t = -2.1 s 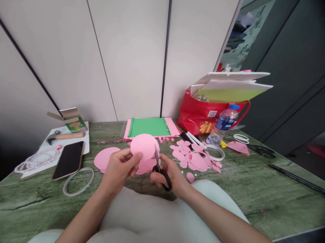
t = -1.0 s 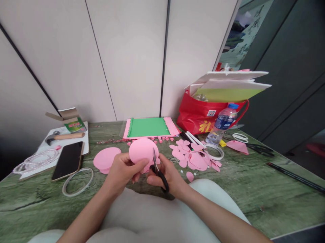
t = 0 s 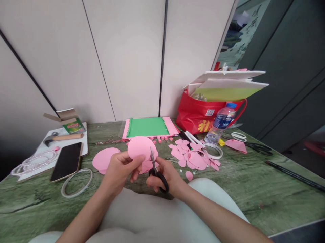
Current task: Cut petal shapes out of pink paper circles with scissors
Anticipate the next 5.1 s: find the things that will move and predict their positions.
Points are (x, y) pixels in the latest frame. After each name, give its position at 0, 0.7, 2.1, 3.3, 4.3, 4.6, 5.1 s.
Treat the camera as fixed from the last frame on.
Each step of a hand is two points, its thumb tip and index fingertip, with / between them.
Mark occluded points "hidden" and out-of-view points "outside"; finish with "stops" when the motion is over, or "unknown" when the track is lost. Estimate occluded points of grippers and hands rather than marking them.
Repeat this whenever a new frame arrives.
left hand: (145, 157)/(140, 167) (147, 159)/(141, 167) (148, 160)/(141, 170) (147, 160)/(142, 170) (145, 158)/(138, 165) (142, 153)/(139, 159) (148, 160)/(143, 169)
right hand: (143, 183)/(145, 164) (144, 180)/(149, 161) (145, 181)/(149, 157) (144, 182)/(147, 155) (145, 179)/(148, 156) stops

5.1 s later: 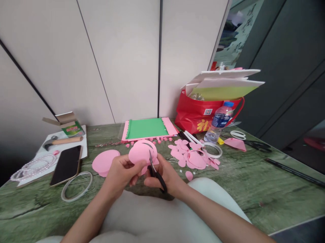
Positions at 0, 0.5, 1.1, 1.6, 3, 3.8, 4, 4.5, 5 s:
left hand: (147, 161)/(142, 170) (146, 161)/(143, 166) (144, 161)/(138, 166) (143, 157)/(141, 164) (144, 158)/(141, 166) (145, 158)/(143, 164) (145, 160)/(141, 168) (146, 162)/(140, 168) (144, 160)/(138, 167)
right hand: (144, 187)/(147, 159) (144, 183)/(147, 161) (145, 181)/(146, 156) (143, 184)/(145, 160) (144, 180)/(147, 159) (144, 181)/(146, 161) (143, 184)/(145, 163) (144, 182)/(148, 161) (145, 181)/(147, 158)

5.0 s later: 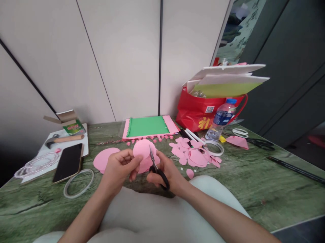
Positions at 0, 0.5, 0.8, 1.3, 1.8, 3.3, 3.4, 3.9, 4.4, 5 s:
left hand: (145, 158)/(138, 165) (140, 152)/(136, 160) (139, 152)/(139, 158) (146, 159)/(143, 169) (143, 155)/(141, 166) (147, 158)/(142, 168) (146, 157)/(141, 168) (138, 152)/(139, 159) (143, 158)/(138, 172) (144, 161)/(138, 172)
right hand: (145, 179)/(148, 156) (145, 179)/(147, 155) (145, 179)/(146, 156) (144, 182)/(150, 161) (145, 180)/(148, 158) (145, 182)/(146, 157) (144, 182)/(146, 157) (144, 182)/(146, 159) (142, 188)/(147, 165) (143, 192)/(147, 163)

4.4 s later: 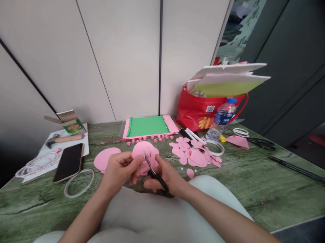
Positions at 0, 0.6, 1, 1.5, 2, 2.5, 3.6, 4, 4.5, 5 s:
black-handled scissors: (153, 173) (154, 173) (154, 173) (154, 172) (155, 172) (158, 163) (165, 154) (188, 137) (157, 160) (159, 161)
pink paper circle (spiral-cut): (144, 153) (146, 154) (144, 154) (145, 157) (146, 158) (144, 158) (150, 167) stops
pink paper circle: (105, 158) (105, 158) (105, 158) (105, 158) (105, 158) (105, 158) (105, 158) (105, 158) (111, 159) (112, 160)
left hand: (144, 159)/(139, 172) (145, 161)/(138, 172) (142, 157)/(136, 169) (144, 162)/(136, 171) (145, 161)/(137, 170) (142, 158)/(131, 167) (137, 159)/(134, 160) (113, 162)/(112, 159) (109, 159)/(111, 160) (113, 158)/(109, 159)
right hand: (142, 188)/(147, 165) (143, 193)/(147, 163) (144, 186)/(145, 160) (144, 188)/(147, 165) (142, 177)/(151, 170) (146, 167)/(152, 165) (158, 152)/(162, 148) (178, 135)/(182, 132) (149, 170)/(149, 163) (149, 169)/(153, 166)

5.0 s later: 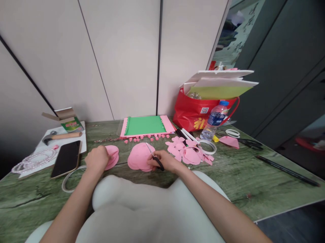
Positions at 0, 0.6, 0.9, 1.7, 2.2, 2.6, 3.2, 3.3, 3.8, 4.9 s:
black-handled scissors: (155, 158) (156, 153) (160, 150) (150, 165) (151, 162) stops
pink paper circle: (111, 154) (132, 138) (140, 145) (133, 137) (131, 137) (132, 137) (132, 137) (132, 137) (133, 138) (134, 133)
left hand: (110, 156)/(106, 156) (130, 143)/(127, 146) (146, 158)/(144, 161) (142, 151)/(139, 161) (143, 151)/(141, 163) (143, 152)/(142, 162) (143, 152)/(142, 164) (143, 152)/(141, 164) (145, 154)/(142, 166) (143, 151)/(141, 164)
right hand: (145, 165)/(149, 163) (146, 155)/(148, 152) (149, 151)/(153, 148) (140, 175)/(143, 166) (142, 169)/(143, 165) (142, 168)/(147, 165) (143, 168)/(148, 166) (142, 168)/(148, 166) (143, 170)/(145, 165) (141, 170)/(148, 169)

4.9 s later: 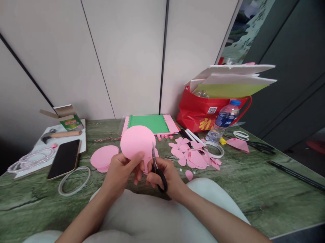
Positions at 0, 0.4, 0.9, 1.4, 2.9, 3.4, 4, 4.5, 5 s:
pink paper circle: (138, 142) (140, 146) (139, 145) (139, 144) (142, 144) (141, 145) (142, 145) (142, 143) (142, 147)
right hand: (143, 179)/(151, 176) (145, 178)/(149, 169) (146, 178)/(152, 172) (145, 174)/(152, 174) (146, 173)/(150, 168) (145, 175)/(149, 168) (145, 177)/(151, 166) (145, 175)/(151, 169) (145, 178)/(150, 166)

